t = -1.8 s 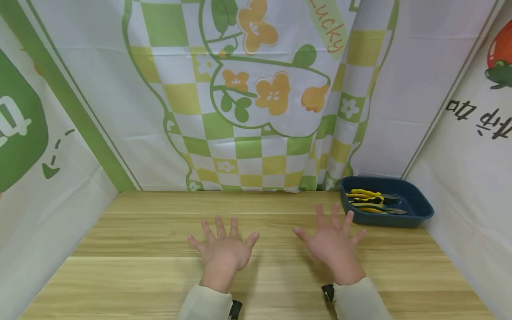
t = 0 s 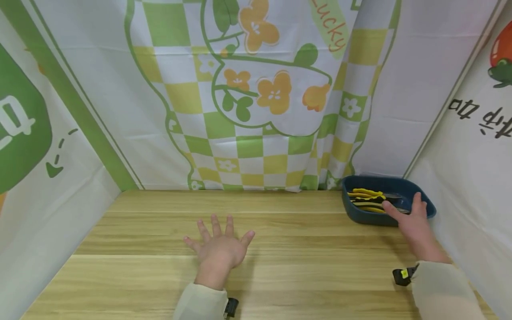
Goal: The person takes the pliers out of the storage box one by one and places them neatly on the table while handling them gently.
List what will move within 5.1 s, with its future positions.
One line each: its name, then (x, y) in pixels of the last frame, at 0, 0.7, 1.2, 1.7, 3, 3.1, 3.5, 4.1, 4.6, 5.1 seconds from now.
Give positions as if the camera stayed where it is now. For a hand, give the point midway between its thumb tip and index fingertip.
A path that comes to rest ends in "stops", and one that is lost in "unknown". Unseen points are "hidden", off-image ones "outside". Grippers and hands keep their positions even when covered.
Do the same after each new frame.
dark blue storage box: (388, 201) (388, 201) (388, 201) (388, 202) (382, 205) (381, 206) (377, 208) (376, 209) stops
yellow and green handled pliers: (376, 208) (376, 208) (376, 208) (382, 208) (374, 213) (373, 213) (369, 215) stops
yellow and black needle-nose pliers: (374, 195) (374, 195) (374, 195) (375, 195) (369, 199) (368, 200) (363, 202) stops
right hand: (393, 197) (420, 202) unknown

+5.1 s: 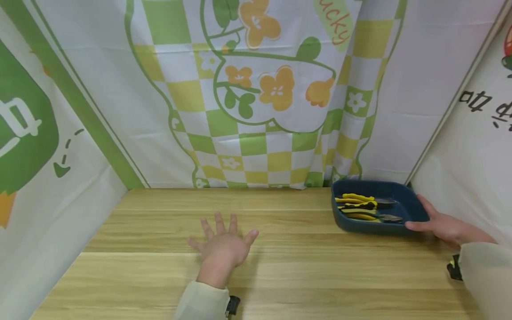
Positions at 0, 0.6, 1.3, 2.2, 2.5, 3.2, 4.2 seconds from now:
dark blue storage box: (379, 207) (371, 211) (353, 217) (332, 224) (324, 228) (311, 234) (308, 237)
yellow and green handled pliers: (371, 215) (363, 220) (346, 228) (325, 237) (318, 241) (306, 249) (303, 251)
yellow and black needle-nose pliers: (366, 201) (358, 205) (341, 211) (320, 218) (313, 221) (301, 227) (298, 230)
right hand: (402, 207) (393, 209) (378, 216) (357, 222) (350, 226) (339, 233) (337, 231)

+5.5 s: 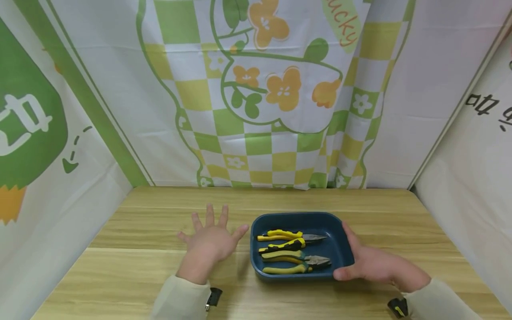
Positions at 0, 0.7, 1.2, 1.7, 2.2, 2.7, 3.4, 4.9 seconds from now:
yellow and black needle-nose pliers: (292, 238) (292, 240) (291, 240) (291, 239) (292, 239) (300, 240) (308, 239) (309, 240)
left hand: (230, 212) (243, 210) (259, 207) (272, 213) (284, 227) (289, 247) (295, 253) (290, 255)

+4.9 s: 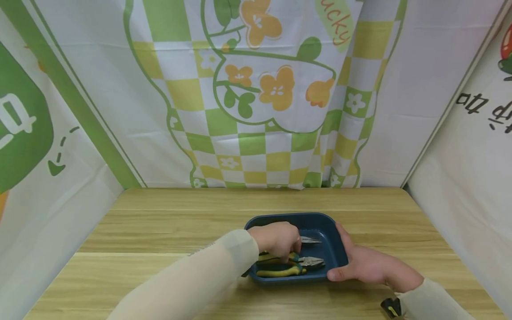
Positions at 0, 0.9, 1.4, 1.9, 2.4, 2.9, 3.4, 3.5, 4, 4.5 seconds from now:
yellow and green handled pliers: (292, 263) (293, 261) (294, 248) (293, 233) (288, 226) (277, 218) (249, 213) (242, 216) (207, 236) (187, 252)
yellow and black needle-nose pliers: (304, 240) (304, 240) (295, 240) (286, 240) stops
left hand: (285, 256) (289, 251) (288, 238) (285, 223) (279, 216) (268, 209) (239, 205) (232, 208) (199, 228) (178, 244)

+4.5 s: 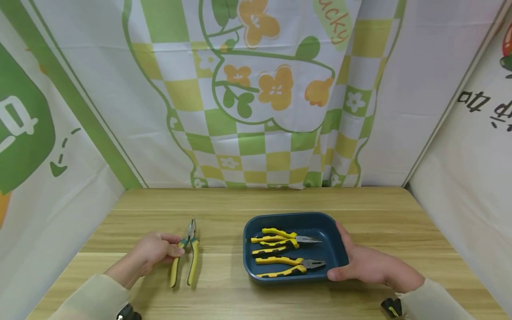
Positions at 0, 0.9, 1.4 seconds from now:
yellow and green handled pliers: (187, 252) (179, 258) (182, 260)

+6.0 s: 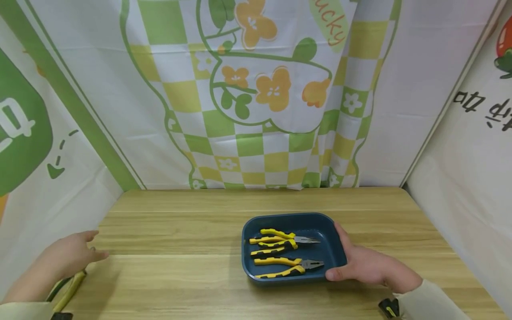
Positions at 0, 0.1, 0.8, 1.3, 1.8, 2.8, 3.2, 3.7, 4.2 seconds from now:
left hand: (109, 239) (121, 232) (200, 205) (248, 211) (270, 221) (280, 236) (278, 240) (276, 239) (276, 233)

